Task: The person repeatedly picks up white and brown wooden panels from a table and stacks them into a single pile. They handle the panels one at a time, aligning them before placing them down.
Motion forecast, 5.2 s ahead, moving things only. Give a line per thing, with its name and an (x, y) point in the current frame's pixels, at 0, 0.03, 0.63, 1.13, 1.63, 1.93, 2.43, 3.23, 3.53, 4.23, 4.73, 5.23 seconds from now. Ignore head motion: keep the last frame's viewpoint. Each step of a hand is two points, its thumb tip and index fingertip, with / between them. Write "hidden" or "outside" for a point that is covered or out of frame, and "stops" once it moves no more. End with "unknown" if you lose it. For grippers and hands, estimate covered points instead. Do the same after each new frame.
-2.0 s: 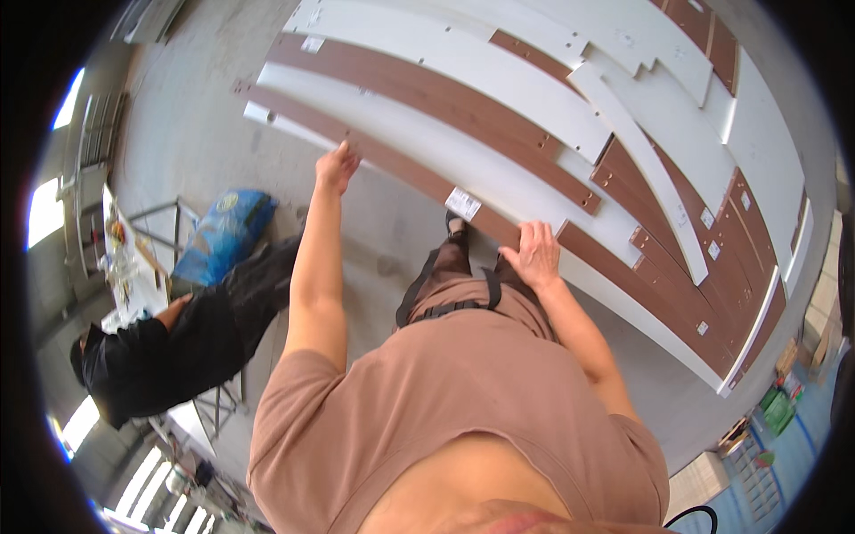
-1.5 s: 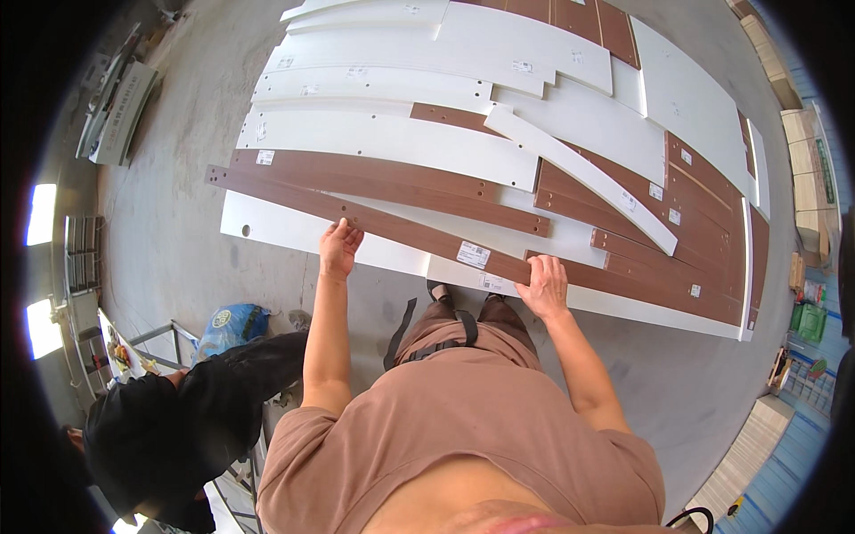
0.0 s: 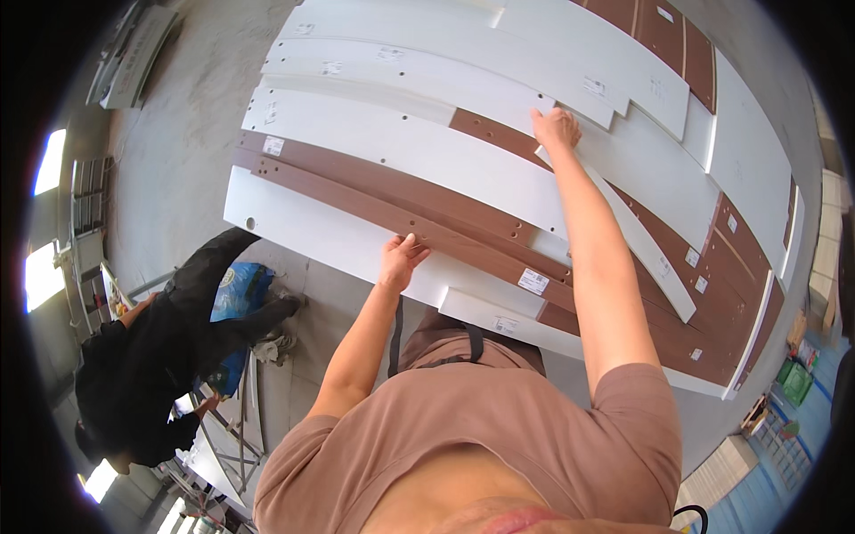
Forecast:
long brown strip with label and holes: (414, 224) (416, 224) (385, 221) (385, 221) (385, 221) (385, 221) (403, 228) (444, 81) (439, 73) (447, 77) (458, 77) (458, 77)
white strip with end holes and middle label: (407, 69) (407, 69) (406, 68) (419, 70) (400, 64) (387, 117) stops
long white strip with end label: (434, 45) (434, 45) (434, 45) (434, 45) (434, 45) (434, 45) (434, 45) (434, 45) (434, 45) (434, 45) (459, 49) (444, 45)
left hand: (410, 233)/(417, 233) (411, 233)/(418, 234) (298, 105)/(286, 102) (289, 52)/(276, 61) (261, 56)/(253, 61) (258, 103)/(253, 108) (340, 219)/(352, 182) (355, 69)/(366, 44) (348, 65)/(349, 47) (289, 51)/(270, 54) (288, 36)/(271, 44) (282, 33)/(269, 37)
right hand: (532, 112)/(551, 117) (533, 110)/(551, 116) (537, 109)/(556, 121) (550, 106)/(570, 125) (552, 102)/(567, 127) (534, 158)/(560, 170) (459, 264)/(471, 237) (490, 110)/(500, 80) (483, 98)/(485, 78) (615, 144)/(642, 158) (605, 120)/(622, 140) (608, 107)/(623, 133)

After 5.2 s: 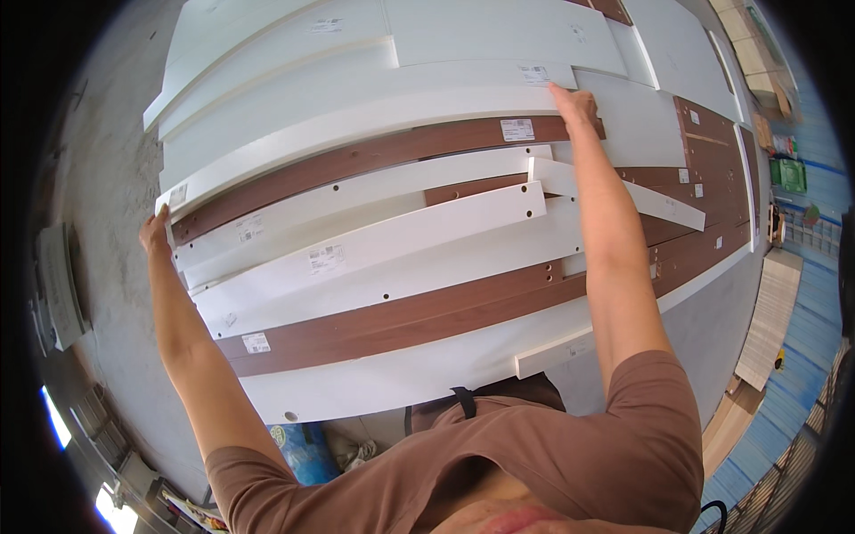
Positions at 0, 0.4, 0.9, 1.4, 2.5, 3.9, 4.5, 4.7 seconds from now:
long white strip with end label: (347, 117) (366, 129) (421, 293) (438, 272) stops
long plain brown strip: (407, 327) (407, 327) (407, 327) (407, 327) (407, 327) (407, 327) (407, 327) (414, 293)
left hand: (165, 204)/(156, 214) (157, 251)/(151, 251) (214, 352)/(204, 345) (273, 338)/(251, 339) (669, 280)/(674, 264) (631, 291)/(620, 280) (580, 317)/(561, 314) (516, 313)/(490, 311)
right hand: (548, 84)/(572, 100) (601, 94)/(612, 98) (605, 229)/(610, 225) (601, 245)/(608, 234) (731, 245)/(732, 243) (658, 230)/(665, 203) (595, 284)/(590, 269) (573, 279)/(570, 258)

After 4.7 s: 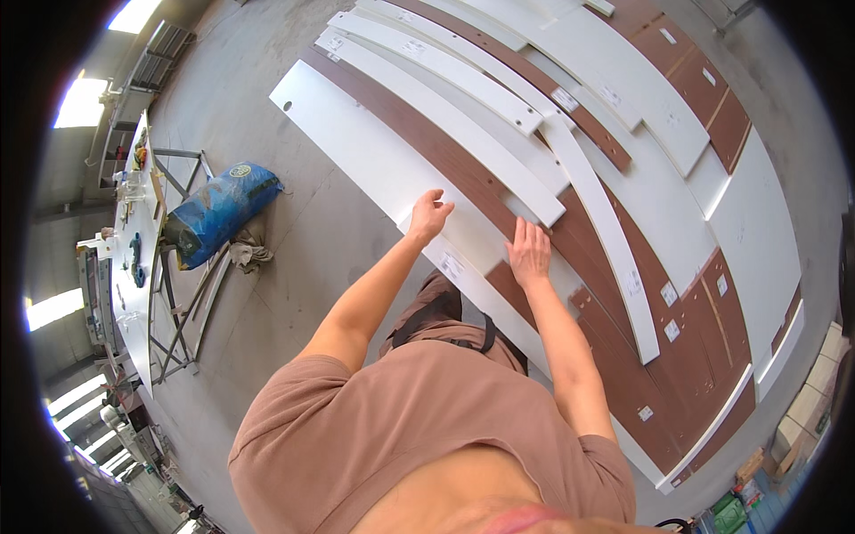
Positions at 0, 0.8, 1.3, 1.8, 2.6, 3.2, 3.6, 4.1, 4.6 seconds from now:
white strip with end holes and middle label: (436, 60) (436, 60) (436, 60) (436, 60) (436, 60) (436, 60) (431, 59) (429, 56) (352, 149)
long plain brown strip: (421, 143) (477, 89) (522, 80) (529, 68) (520, 65) (525, 56) stops
left hand: (451, 199)/(440, 187) (474, 85)/(478, 93) (513, 66)/(515, 71) (525, 64)/(521, 67) (518, 83)/(509, 61) (402, 76)/(372, 76) (404, 57)/(400, 63) (407, 50)/(408, 56) (320, 124)/(328, 127)
right hand: (509, 241)/(522, 215) (570, 208)/(594, 185) (608, 165)/(625, 150) (616, 145)/(632, 136) (614, 145)/(640, 147) (525, 154)/(539, 133) (495, 146)/(505, 131) (475, 116)/(500, 93) (578, 205)/(607, 192)

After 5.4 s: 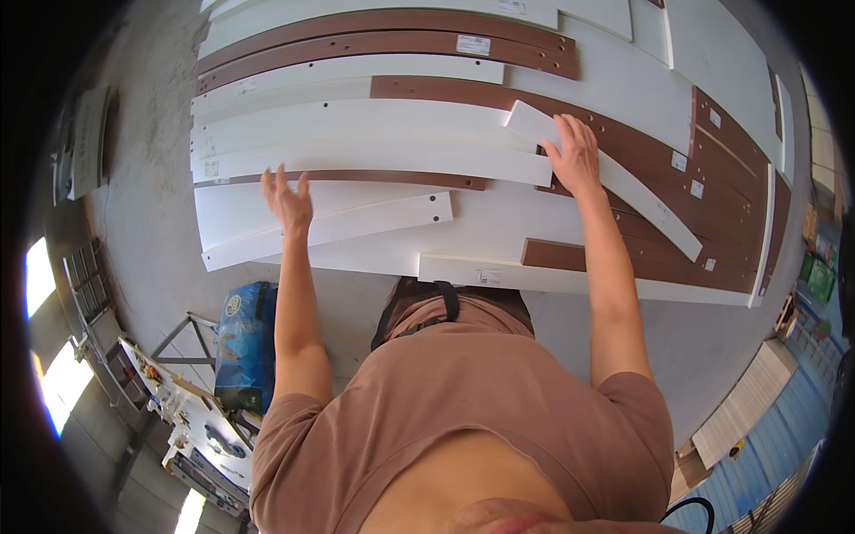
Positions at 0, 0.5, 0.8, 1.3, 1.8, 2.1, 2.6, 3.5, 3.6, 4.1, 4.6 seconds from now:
left hand: (304, 176)/(280, 165) (350, 100)/(317, 85) (350, 93)/(316, 82) (320, 81)/(291, 77) unknown
right hand: (546, 143)/(559, 116) (478, 80)/(506, 49) (481, 79)/(506, 49) (522, 66)/(563, 55) (520, 77)/(581, 70) (503, 78)/(521, 52) (487, 79)/(500, 57) (545, 59)/(590, 62) (544, 58)/(590, 60) stops

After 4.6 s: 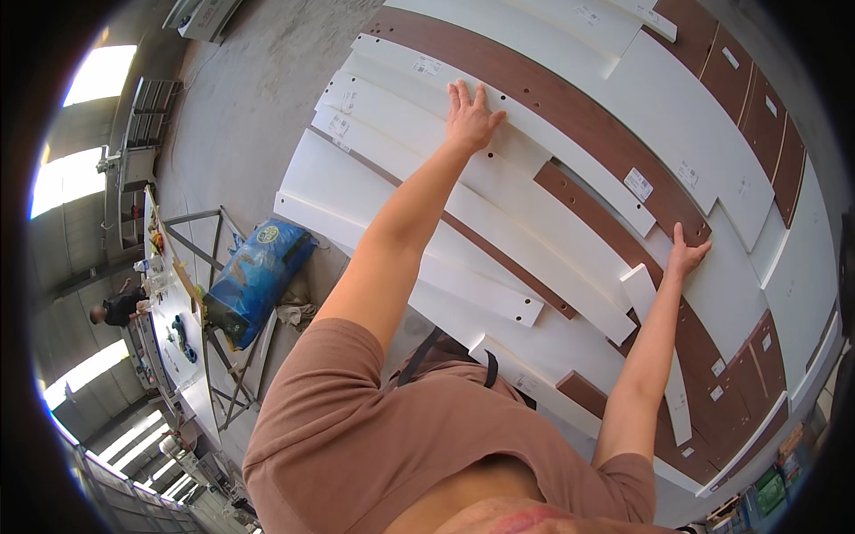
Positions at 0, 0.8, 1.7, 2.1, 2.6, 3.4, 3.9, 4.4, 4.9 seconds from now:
long brown strip with label and holes: (558, 119) (577, 134) stops
white strip with end holes and middle label: (421, 267) (397, 257) (372, 285) (372, 285) (372, 285) (413, 297) (410, 279) (398, 249) (401, 240)
long white strip with end label: (474, 214) (474, 214) (468, 199) (447, 230) (451, 224) (457, 234) (457, 221) stops
long plain brown strip: (570, 100) (590, 105) stops
white strip with three spaced holes: (508, 109) (521, 122) stops
left hand: (505, 114)/(479, 84) (359, 226)/(334, 231) (402, 184)/(394, 185) (395, 204)/(400, 209) (392, 196)/(394, 208) (421, 269)/(443, 255) (406, 248)/(376, 230) (373, 205)/(355, 210) (369, 196)/(356, 200)
right hand: (679, 221)/(711, 239) (504, 315)/(515, 286) (526, 274)/(541, 245) (491, 300)/(502, 273) (493, 295)/(509, 270) (524, 320)/(541, 303) (505, 333)/(521, 316) stops

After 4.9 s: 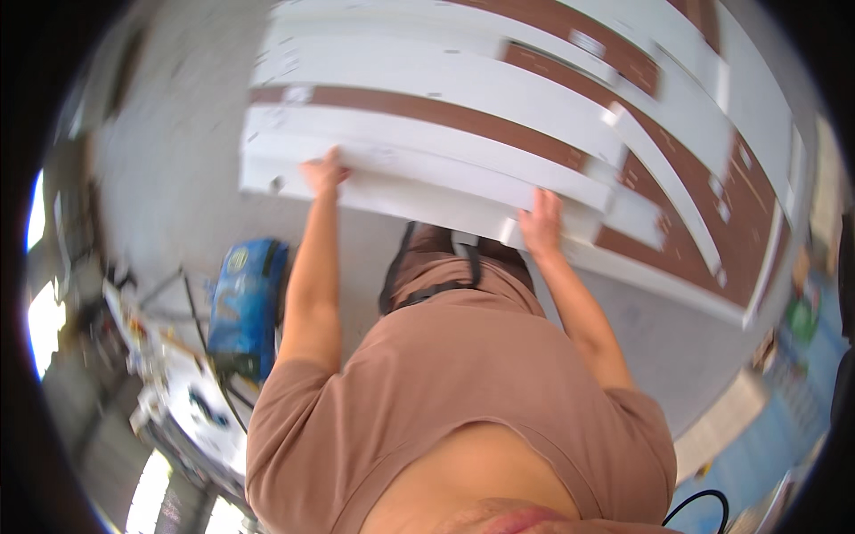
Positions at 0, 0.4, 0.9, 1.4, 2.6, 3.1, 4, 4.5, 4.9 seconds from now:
shorter plain white strip: (675, 183) (675, 183) (668, 186) (647, 147) (358, 189) (361, 189) (362, 189) (415, 152) (468, 132)
left hand: (335, 146)/(322, 159) (325, 145)/(321, 158) (319, 172)/(316, 178) (409, 171)/(396, 168) (272, 178)/(284, 176) (287, 175)/(299, 179) (282, 179)/(292, 185) (318, 146)/(330, 152) (369, 121)/(380, 131)
right hand: (522, 211)/(537, 188) (575, 197)/(590, 182) (662, 200)/(682, 184) (661, 194)/(677, 182) (386, 211)/(386, 177) (394, 213)/(389, 180) (391, 203)/(383, 179) (447, 178)/(447, 143) (500, 159)/(501, 124)

